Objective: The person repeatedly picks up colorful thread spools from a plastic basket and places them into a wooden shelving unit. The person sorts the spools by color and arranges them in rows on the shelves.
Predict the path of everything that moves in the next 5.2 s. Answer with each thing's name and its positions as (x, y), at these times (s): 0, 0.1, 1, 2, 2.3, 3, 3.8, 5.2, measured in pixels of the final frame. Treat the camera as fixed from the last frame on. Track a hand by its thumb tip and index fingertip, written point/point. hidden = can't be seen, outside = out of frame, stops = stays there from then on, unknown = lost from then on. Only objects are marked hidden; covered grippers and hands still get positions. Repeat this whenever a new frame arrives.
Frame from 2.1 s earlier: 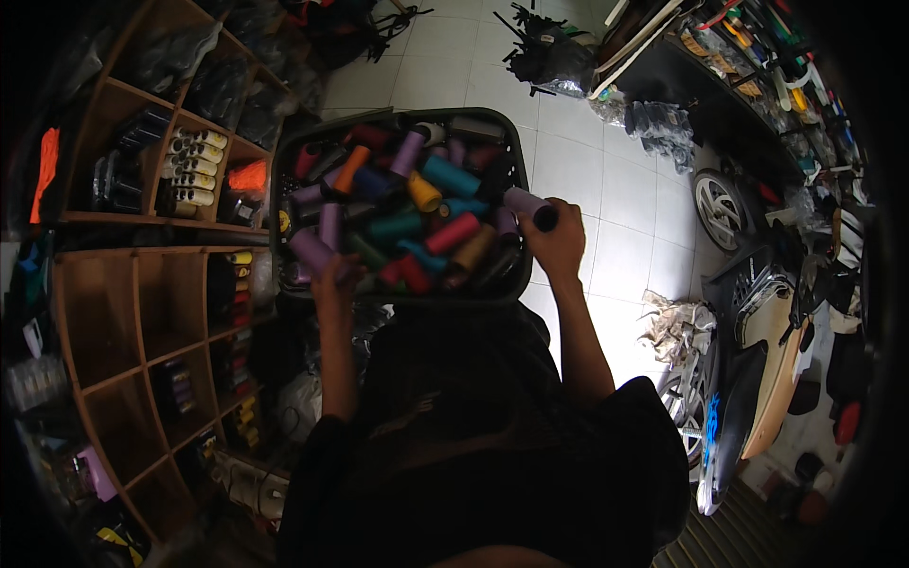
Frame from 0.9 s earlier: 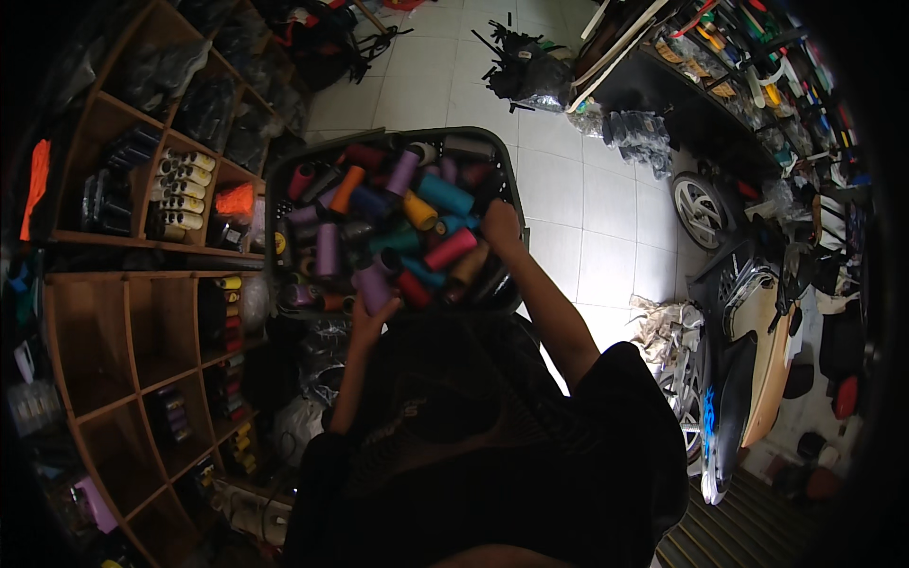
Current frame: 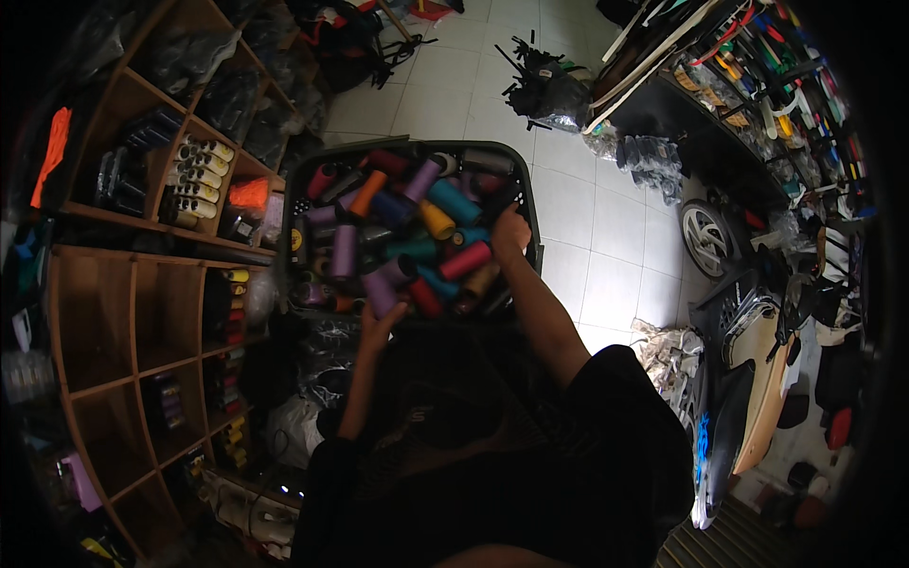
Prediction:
purple thread spool: (379, 293) (379, 291) (400, 284) (416, 329) (417, 389) (384, 468) (319, 503) (304, 401)
purple thread spool: hidden hidden (523, 249) (448, 319) (441, 364) (393, 446) (314, 483) (302, 387)
left hand: (402, 305)/(396, 293) (403, 305)/(397, 293) (404, 299)/(406, 288) (446, 335)/(426, 304) (446, 380)/(418, 359) (399, 459)/(380, 446) (317, 491)/(308, 483) (306, 391)/(297, 391)
right hand: (506, 215)/(517, 203) (508, 214)/(520, 203) (534, 250)/(551, 255) (636, 472)/(625, 470) (752, 472)/(740, 513) outside outside (275, 353)/(271, 349)

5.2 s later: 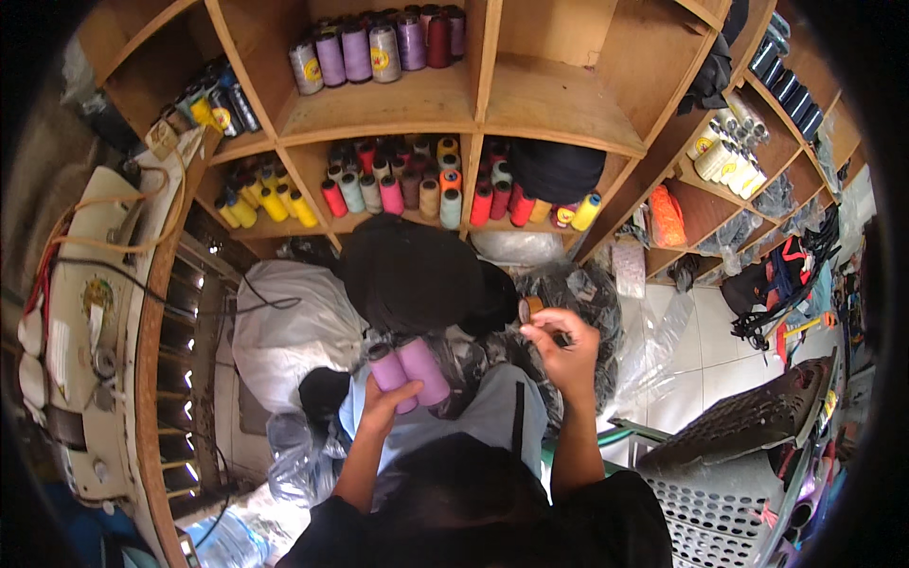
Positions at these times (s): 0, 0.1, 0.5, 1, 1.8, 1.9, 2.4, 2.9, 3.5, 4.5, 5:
purple thread spool: (392, 378) (389, 345) (369, 168) (330, 108) (395, 53) (396, 54) (396, 55) (394, 57) (402, 55) (412, 49) (414, 47)
purple thread spool: (423, 371) (422, 337) (409, 157) (417, 97) (433, 39) (435, 40) (438, 43) (423, 48) hidden (441, 43) (444, 44)
left hand: (420, 384)/(407, 355) (421, 358)/(406, 326) (424, 213)/(402, 170) (380, 128)/(357, 118) (420, 68)/(388, 52) (420, 69)/(388, 53) (420, 72)/(389, 53) (421, 72)/(383, 60) (419, 74)/(396, 57) (434, 97)/(417, 75) (435, 99)/(421, 74)
right hand: (527, 328)/(536, 316) (501, 313)/(507, 301) (435, 222)/(463, 174) (417, 140)/(453, 111) (425, 60)/(463, 47) (427, 62)/(463, 49) (433, 66)/(466, 55) (429, 71)/(450, 53) (413, 66)/(433, 57) (442, 63)/(467, 58) (447, 70)/(460, 70)

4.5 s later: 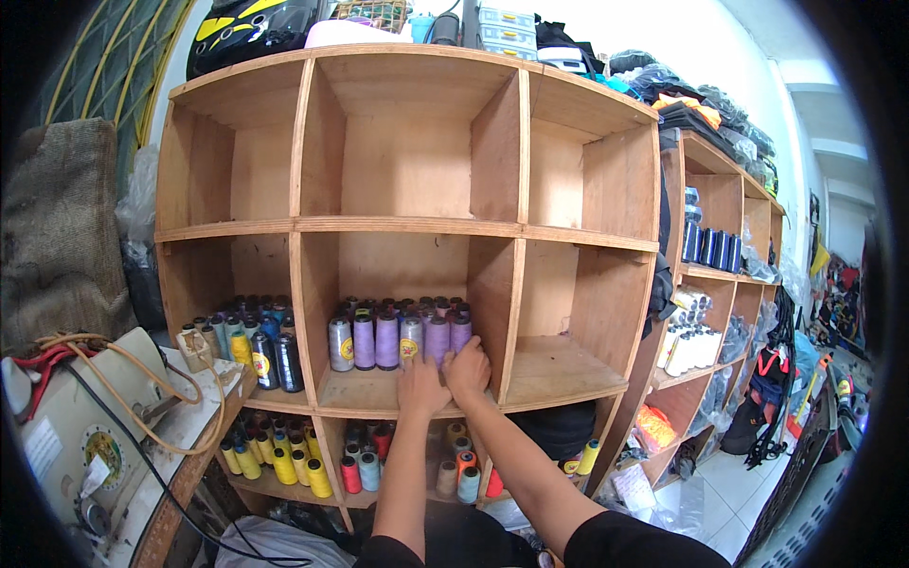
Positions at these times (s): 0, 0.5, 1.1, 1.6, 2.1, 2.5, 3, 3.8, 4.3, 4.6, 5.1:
left hand: (447, 383)/(431, 363) (448, 386)/(435, 363) (443, 376)/(434, 364) (433, 370)/(423, 364) (416, 515)/(406, 506) outside outside unknown
right hand: (452, 352)/(472, 345) (455, 358)/(465, 357) (442, 360)/(459, 364) (438, 362)/(456, 364) (445, 367)/(458, 368) outside/(545, 557) outside outside unknown

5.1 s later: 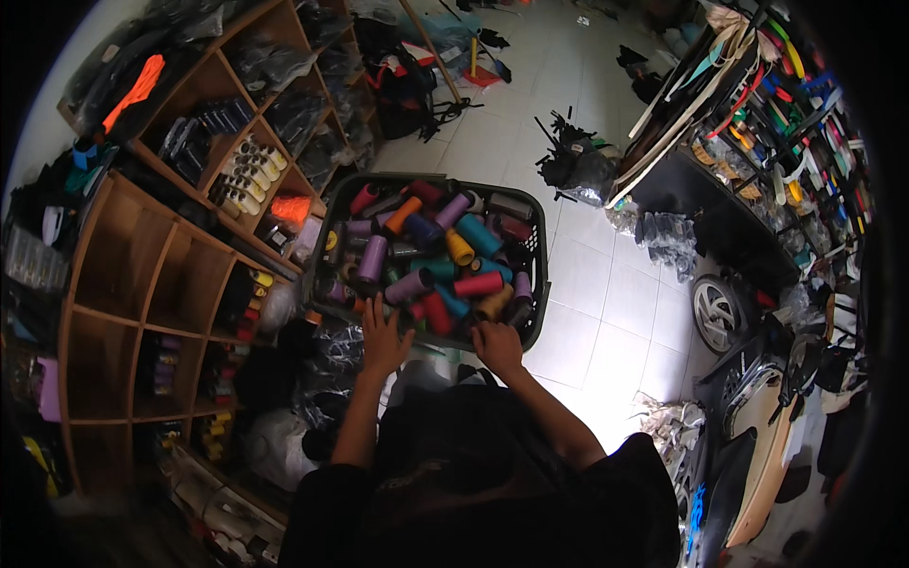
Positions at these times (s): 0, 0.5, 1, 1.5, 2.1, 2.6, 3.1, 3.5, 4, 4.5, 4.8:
purple thread spool with label: (374, 258) (374, 257) (379, 260) (381, 261) (375, 258) (386, 280) (390, 279) (391, 277) (416, 283) (510, 278) (511, 254)
pink thread spool: (479, 285) (479, 285) (479, 285) (469, 289) (525, 247) stops
left hand: (410, 330)/(394, 306) (385, 280)/(365, 260) (389, 279)/(373, 242) (390, 280)/(375, 245) (385, 281)/(369, 245) (392, 299)/(377, 275) (397, 295)/(381, 275) (396, 293)/(381, 272) (417, 295)/(407, 269) (369, 262)/(363, 242) (326, 270)/(321, 259)
right hand: (475, 331)/(481, 333) (479, 333)/(489, 336) (484, 336)/(494, 338) (479, 304)/(494, 282) (506, 275)/(522, 266) (478, 293)/(485, 266) (476, 291)/(477, 269) (473, 287)/(476, 268) (443, 316)/(461, 286) (493, 287)/(504, 294) (500, 274)/(528, 268)

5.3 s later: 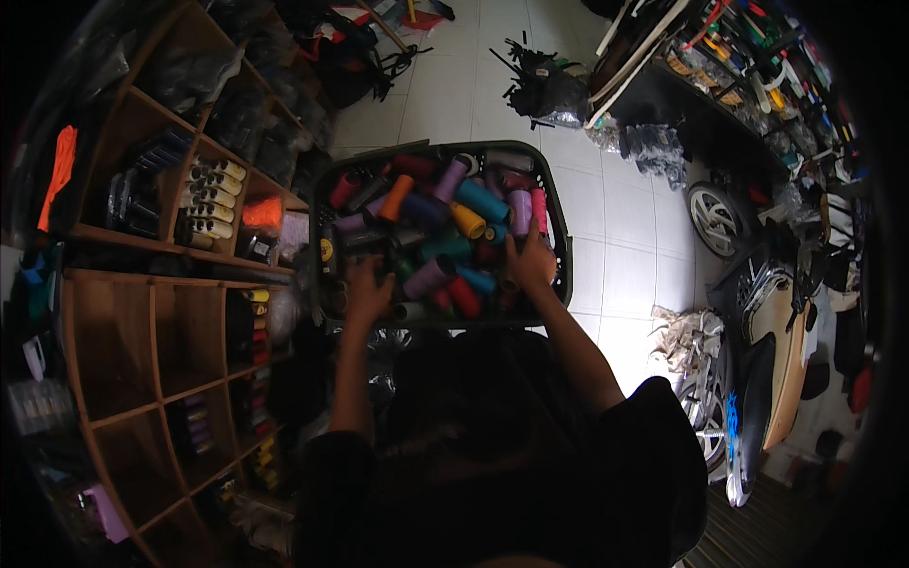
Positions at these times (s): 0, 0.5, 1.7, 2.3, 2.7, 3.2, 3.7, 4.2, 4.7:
green thread spool: hidden hidden (436, 285) (562, 230) (505, 255) (514, 255) stops
dark olive thread spool: hidden hidden hidden hidden hidden hidden hidden (405, 281) (472, 252)
mauve thread spool: (426, 278) (426, 278) (447, 263) (464, 269) stops
left hand: (390, 277)/(378, 258) (417, 271)/(395, 255) (450, 305)/(423, 260) (448, 298)/(439, 269) (444, 296)/(443, 274) (400, 291)/(388, 268) (392, 292)/(391, 268) (398, 294)/(388, 269) (417, 280)/(402, 253)
right hand: (505, 239)/(536, 218) (509, 240)/(539, 219) (447, 301)/(449, 266) (547, 232)/(570, 228) (511, 267)/(516, 245) (460, 265)/(458, 254) (449, 294)/(449, 284) (451, 293)/(454, 277) (465, 267)/(487, 242)

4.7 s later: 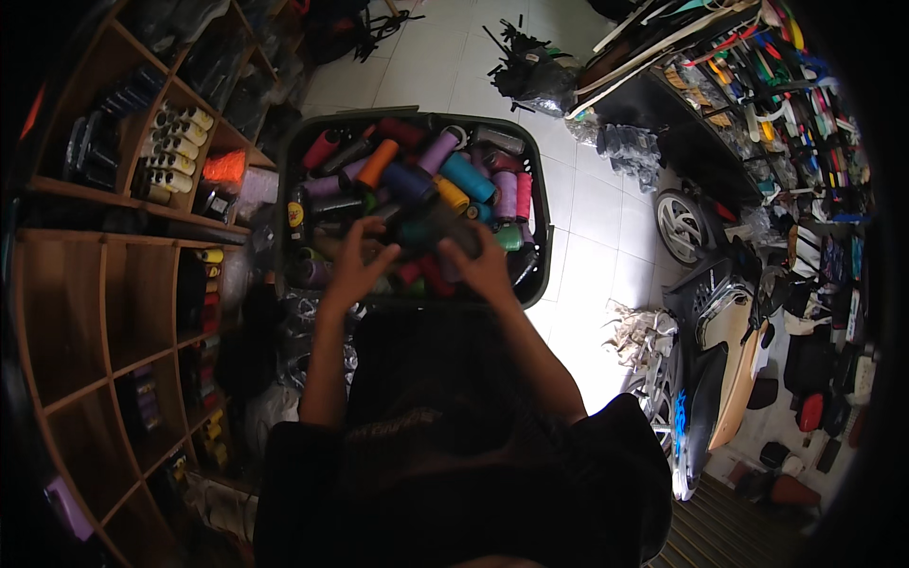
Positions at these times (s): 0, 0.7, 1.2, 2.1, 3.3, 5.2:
green thread spool: hidden (365, 259) (365, 259) (371, 262) (509, 183) (487, 197)
left hand: (395, 253)/(382, 223) (342, 250)/(341, 230) (340, 249)/(345, 236) (362, 268)/(367, 253) (379, 261)/(370, 236) (324, 252)/(306, 238)
right hand: (446, 245)/(470, 221) (480, 226)/(488, 210) (383, 260)/(374, 251) (395, 274)/(388, 255) (500, 213)/(533, 201) (367, 262)/(380, 264)

